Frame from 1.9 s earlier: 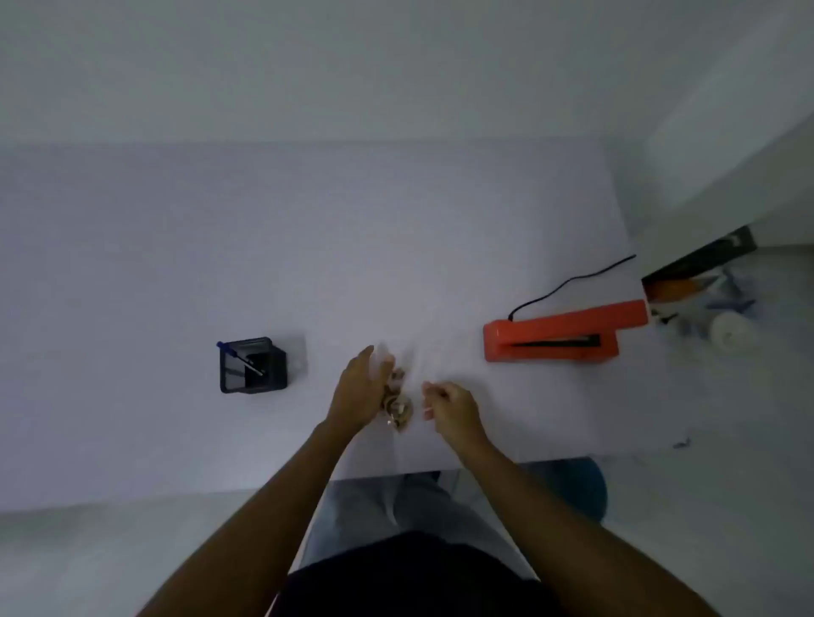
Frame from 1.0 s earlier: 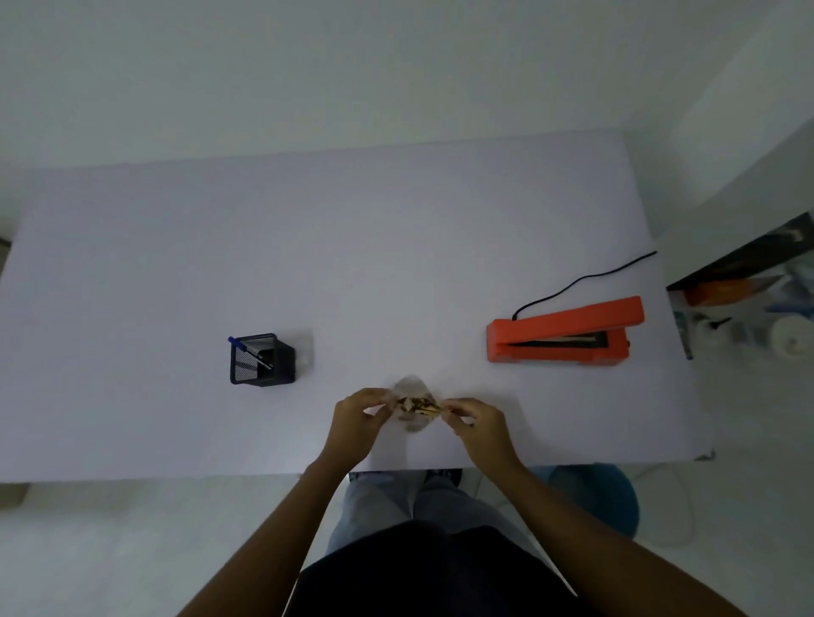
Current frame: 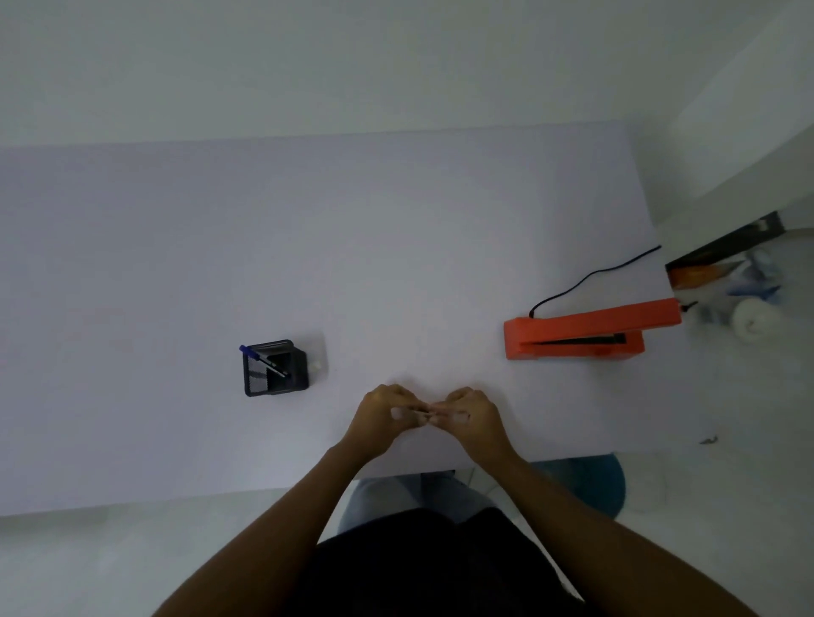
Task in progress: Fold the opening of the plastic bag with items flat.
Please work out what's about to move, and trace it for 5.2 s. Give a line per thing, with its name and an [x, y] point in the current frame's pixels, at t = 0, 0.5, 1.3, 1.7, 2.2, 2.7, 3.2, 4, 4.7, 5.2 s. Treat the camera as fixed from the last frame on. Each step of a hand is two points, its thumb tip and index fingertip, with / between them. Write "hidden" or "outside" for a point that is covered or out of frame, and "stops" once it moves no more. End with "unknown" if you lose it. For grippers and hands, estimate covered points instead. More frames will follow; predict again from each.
clear plastic bag with small items: [427, 413] [421, 413] [427, 393] [430, 394] [424, 395] [423, 395] [424, 391] [432, 392] [425, 376] [418, 372]
left hand: [427, 416]/[429, 409] [403, 412]/[404, 406] [410, 403]/[407, 399] [412, 404]/[408, 400] [399, 400]/[398, 398] [400, 389]/[390, 398] [399, 390]/[384, 391] [414, 398]/[413, 399] [466, 440]/[440, 393] [442, 453]/[422, 401]
right hand: [428, 416]/[431, 411] [437, 420]/[439, 413] [447, 402]/[447, 401] [438, 409]/[441, 402] [442, 406]/[442, 405] [445, 404]/[449, 409] [440, 403]/[454, 414] [443, 404]/[460, 416] [448, 363]/[431, 375] [418, 365]/[398, 379]

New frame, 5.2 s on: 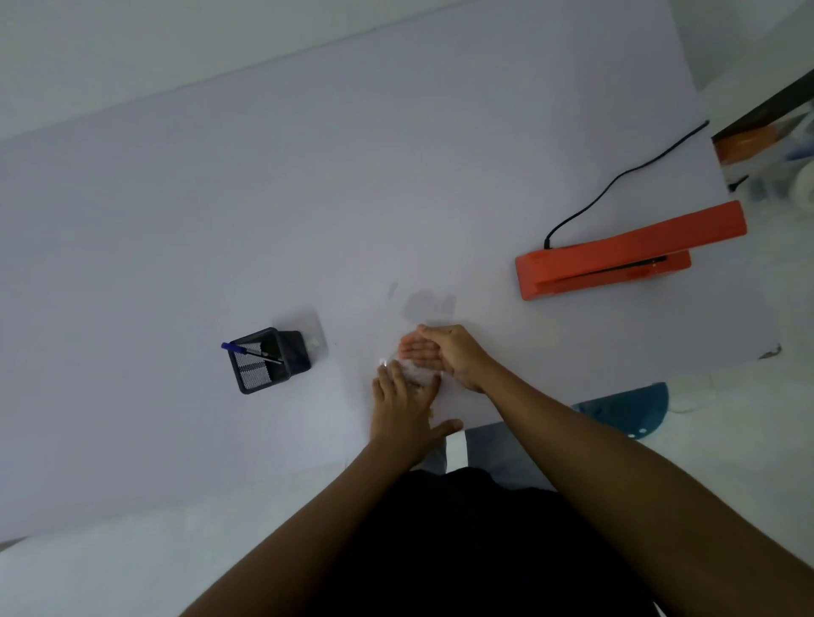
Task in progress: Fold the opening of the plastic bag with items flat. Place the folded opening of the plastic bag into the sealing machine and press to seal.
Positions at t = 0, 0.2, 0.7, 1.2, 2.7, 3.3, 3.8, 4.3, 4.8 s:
clear plastic bag with small items: [424, 333] [420, 351] [415, 364] [414, 345] [409, 344] [407, 343] [426, 376] [549, 340] [626, 328]
left hand: [461, 419]/[433, 363] [457, 418]/[432, 368] [458, 422]/[432, 370] [458, 423]/[431, 369] [459, 425]/[433, 370] [459, 425]/[434, 372] [438, 362]/[411, 348] [539, 332]/[548, 336] [620, 339]/[616, 350]
right hand: [422, 326]/[404, 343] [432, 285]/[414, 301] [405, 319]/[389, 337] [400, 256]/[388, 276] [430, 328]/[448, 289] [422, 330]/[437, 298] [433, 351]/[432, 345] [569, 345]/[568, 342] [640, 353]/[635, 349]

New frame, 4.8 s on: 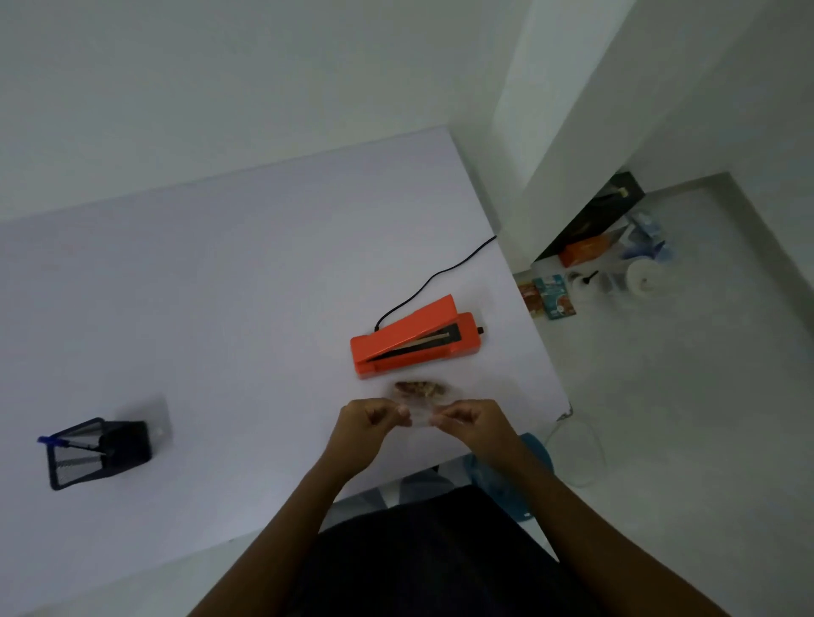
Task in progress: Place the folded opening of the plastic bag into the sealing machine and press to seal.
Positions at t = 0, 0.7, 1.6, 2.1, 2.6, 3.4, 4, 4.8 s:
clear plastic bag with small items: [420, 398] [425, 374] stops
left hand: [406, 408]/[410, 419] [398, 366]/[403, 371] [396, 358]/[400, 360] stops
right hand: [435, 420]/[434, 417] [442, 364]/[440, 373] [437, 357]/[435, 363] [440, 351]/[435, 365] [443, 345]/[439, 358] [442, 345]/[438, 355] [442, 345]/[439, 358] [437, 303]/[452, 286]

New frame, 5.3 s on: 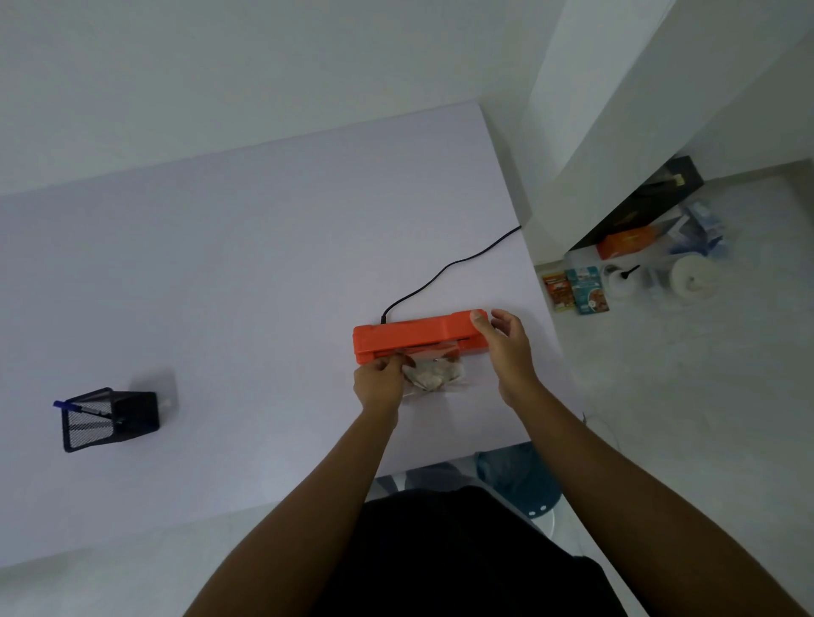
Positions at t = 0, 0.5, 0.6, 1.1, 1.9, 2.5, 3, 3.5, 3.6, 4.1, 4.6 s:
orange heat sealing machine: [421, 336] [421, 336] [421, 336] [421, 336] [422, 336] [422, 336] [417, 330] [393, 342] [411, 334] stops
left hand: [399, 359]/[403, 369] [397, 357]/[402, 370] [396, 358]/[401, 370] [397, 356]/[402, 371] [397, 356]/[402, 371] [397, 358]/[403, 371] [396, 353]/[398, 358] [394, 354]/[397, 359] [396, 355]/[395, 358] [396, 355]/[397, 357] [389, 350]/[393, 349]
right hand: [475, 314]/[490, 311] [473, 314]/[496, 317] [472, 315]/[496, 317] [473, 317]/[496, 320] [473, 315]/[498, 319] [475, 316]/[498, 320] [439, 307]/[451, 301] [354, 320]/[351, 304] [386, 297]/[380, 291] [467, 344]/[473, 321] [471, 340]/[472, 318]

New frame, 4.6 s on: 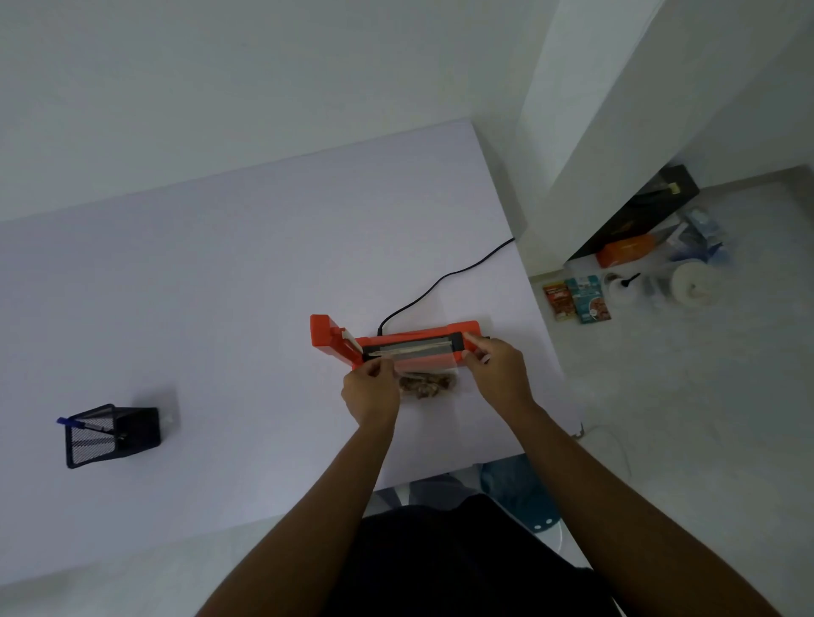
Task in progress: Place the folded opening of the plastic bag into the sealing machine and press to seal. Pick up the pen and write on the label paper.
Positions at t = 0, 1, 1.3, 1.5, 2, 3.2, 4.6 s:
clear plastic bag with small items: [426, 374] [444, 357] [407, 383] [363, 405] [279, 404] [273, 407] [273, 407]
blue marker pen: [86, 426] [86, 426] [86, 426] [86, 426] [86, 426] [78, 427] [96, 385]
left hand: [384, 363]/[389, 362] [421, 347]/[429, 351] [373, 371]/[384, 370] [317, 396]/[329, 394] [235, 422]/[240, 429] [70, 450]/[82, 455] [55, 417]/[58, 443]
right hand: [466, 352]/[467, 330] [474, 354]/[471, 345] [439, 417]/[420, 389] [367, 444]/[360, 421] [268, 414]/[273, 413] [92, 442]/[94, 438] [109, 374]/[94, 396]

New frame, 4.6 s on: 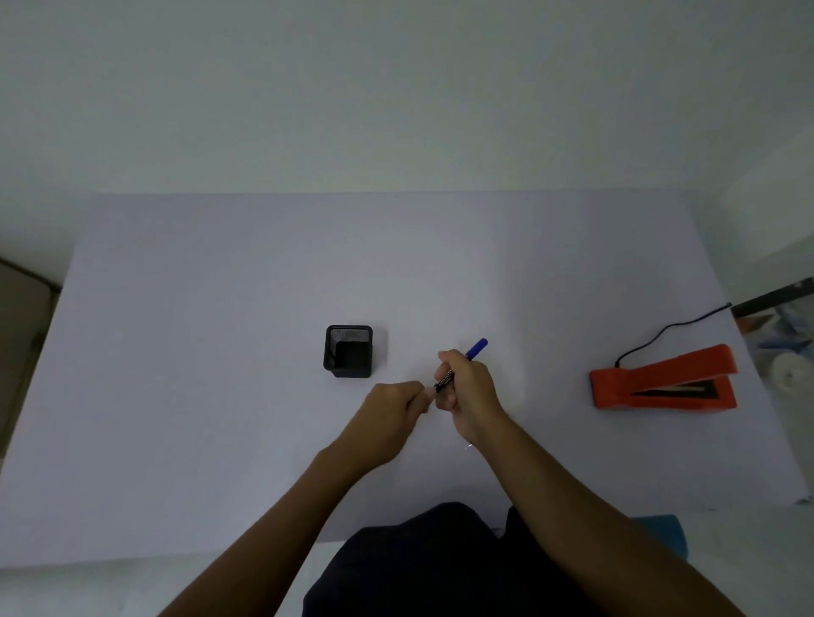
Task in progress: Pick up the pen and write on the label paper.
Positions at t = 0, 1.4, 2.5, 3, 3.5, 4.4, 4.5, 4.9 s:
blue marker pen: [459, 366] [467, 385] [448, 385] [425, 399] [431, 407] stops
small blue pen cap: [426, 394] [361, 411] hidden hidden [364, 409] stops
left hand: [431, 389]/[422, 414] [358, 411]/[362, 416] [396, 422]/[392, 421] [392, 433]/[396, 433] [395, 451]/[399, 436] [407, 435]/[407, 415] stops
right hand: [441, 357]/[439, 376] [455, 372]/[454, 394] [427, 383]/[424, 391] [406, 392]/[406, 399] [412, 399]/[410, 406] [416, 400]/[414, 419] stops

